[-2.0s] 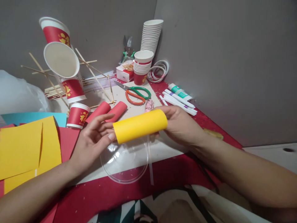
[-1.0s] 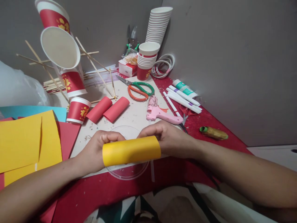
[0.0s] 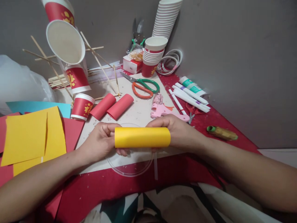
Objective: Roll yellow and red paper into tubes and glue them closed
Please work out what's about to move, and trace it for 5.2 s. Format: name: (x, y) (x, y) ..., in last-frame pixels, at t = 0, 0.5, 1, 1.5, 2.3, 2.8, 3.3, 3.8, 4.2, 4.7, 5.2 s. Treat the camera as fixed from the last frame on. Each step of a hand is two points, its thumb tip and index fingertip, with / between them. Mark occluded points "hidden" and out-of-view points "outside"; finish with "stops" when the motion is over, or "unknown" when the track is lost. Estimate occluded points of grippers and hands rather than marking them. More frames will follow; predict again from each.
yellow paper tube: (142, 138) (141, 139) (140, 142) (139, 145) (139, 145) (123, 120) (127, 129) (133, 141) (137, 150) (158, 104) (167, 86)
left hand: (139, 139)/(131, 145) (140, 145)/(133, 147) (140, 148)/(134, 147) (139, 150)/(135, 149) (140, 155)/(136, 153) (126, 125)/(127, 130) (127, 137)/(124, 127) (130, 143)/(135, 136) (129, 151)/(135, 141) (122, 118)/(120, 124) (111, 76)/(120, 80)
right hand: (146, 143)/(146, 144) (145, 148)/(145, 147) (146, 154)/(144, 151) (145, 154)/(145, 151) (145, 148)/(147, 153) (152, 107)/(146, 115) (149, 127)/(145, 122) (148, 134)/(144, 139) (149, 139)/(138, 142) (164, 113)/(161, 108) (166, 98)/(162, 90)

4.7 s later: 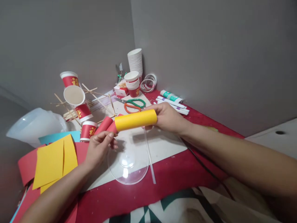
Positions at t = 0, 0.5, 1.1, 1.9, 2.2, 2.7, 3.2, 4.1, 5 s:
yellow paper tube: (136, 120) (140, 107) (138, 112) (133, 160) (129, 159) (134, 153) (136, 151) (136, 151) (136, 159)
left hand: (116, 134)/(116, 139) (104, 109)/(110, 109) (113, 122)/(114, 122) (135, 164)/(133, 164) (130, 165)/(128, 164) (133, 154)/(133, 157) (131, 158)/(131, 157) (129, 160)/(130, 154) (136, 171)/(131, 165)
right hand: (141, 125)/(139, 122) (141, 115)/(139, 110) (141, 120)/(138, 116) (147, 159)/(145, 167) (146, 156)/(141, 162) (147, 155)/(142, 160) (146, 157)/(143, 159) (141, 164)/(139, 159) (147, 159)/(144, 161)

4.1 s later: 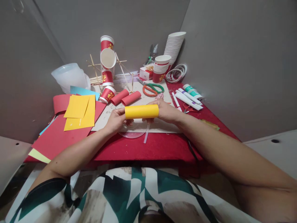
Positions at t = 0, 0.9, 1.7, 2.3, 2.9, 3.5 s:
yellow paper tube: (142, 111) (139, 117) (133, 117) (136, 115) (140, 115) (141, 115)
left hand: (134, 116)/(135, 115) (136, 123)/(134, 120) (135, 120)/(133, 122) (136, 118)/(133, 119) (131, 115)/(130, 112) (126, 114)/(133, 113)
right hand: (142, 119)/(141, 118) (147, 119)/(145, 120) (145, 115)/(144, 119) (147, 112)/(145, 116) (146, 111)/(140, 111) (146, 114)/(138, 105)

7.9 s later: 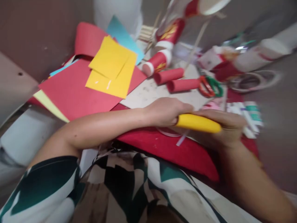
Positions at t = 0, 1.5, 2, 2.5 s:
yellow paper tube: (199, 123) (209, 101) (222, 78) (204, 84)
left hand: (176, 118)/(191, 118) (204, 94)/(188, 98) unknown
right hand: (188, 121)/(189, 116) (218, 109)/(219, 105) (229, 90)/(229, 77) (230, 99)/(217, 91)

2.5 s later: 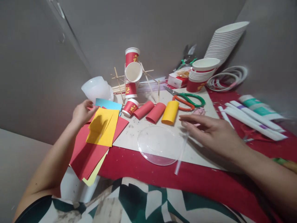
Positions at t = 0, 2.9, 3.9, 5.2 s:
yellow paper sheet: (100, 120) (104, 126) (178, 125) (172, 130)
left hand: (99, 106)/(95, 105) (96, 119)/(96, 120) (158, 124)/(155, 119) (164, 130)/(157, 138)

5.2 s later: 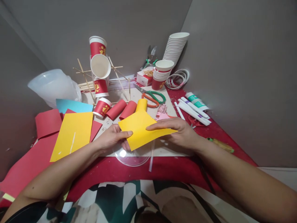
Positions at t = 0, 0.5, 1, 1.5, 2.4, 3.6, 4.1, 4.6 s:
yellow paper tube: (142, 105) (142, 105) (142, 110) (146, 106) hidden (124, 111) stops
yellow paper sheet: (143, 129) (191, 94) (189, 92) (195, 89) (152, 83) (163, 104) (164, 113) (158, 115)
left hand: (136, 133)/(131, 142) (129, 126)/(128, 129) (136, 124)/(134, 121) (135, 108)/(136, 109) (146, 91)/(139, 95) (157, 92)/(155, 81) (158, 103)/(147, 110) (163, 105)/(152, 105)
right hand: (152, 134)/(148, 131) (189, 101)/(181, 102) (196, 103)/(190, 97) (201, 101)/(196, 92) (180, 113)/(194, 74) (174, 105)/(168, 91) (175, 107)/(165, 100) (164, 116)/(156, 110)

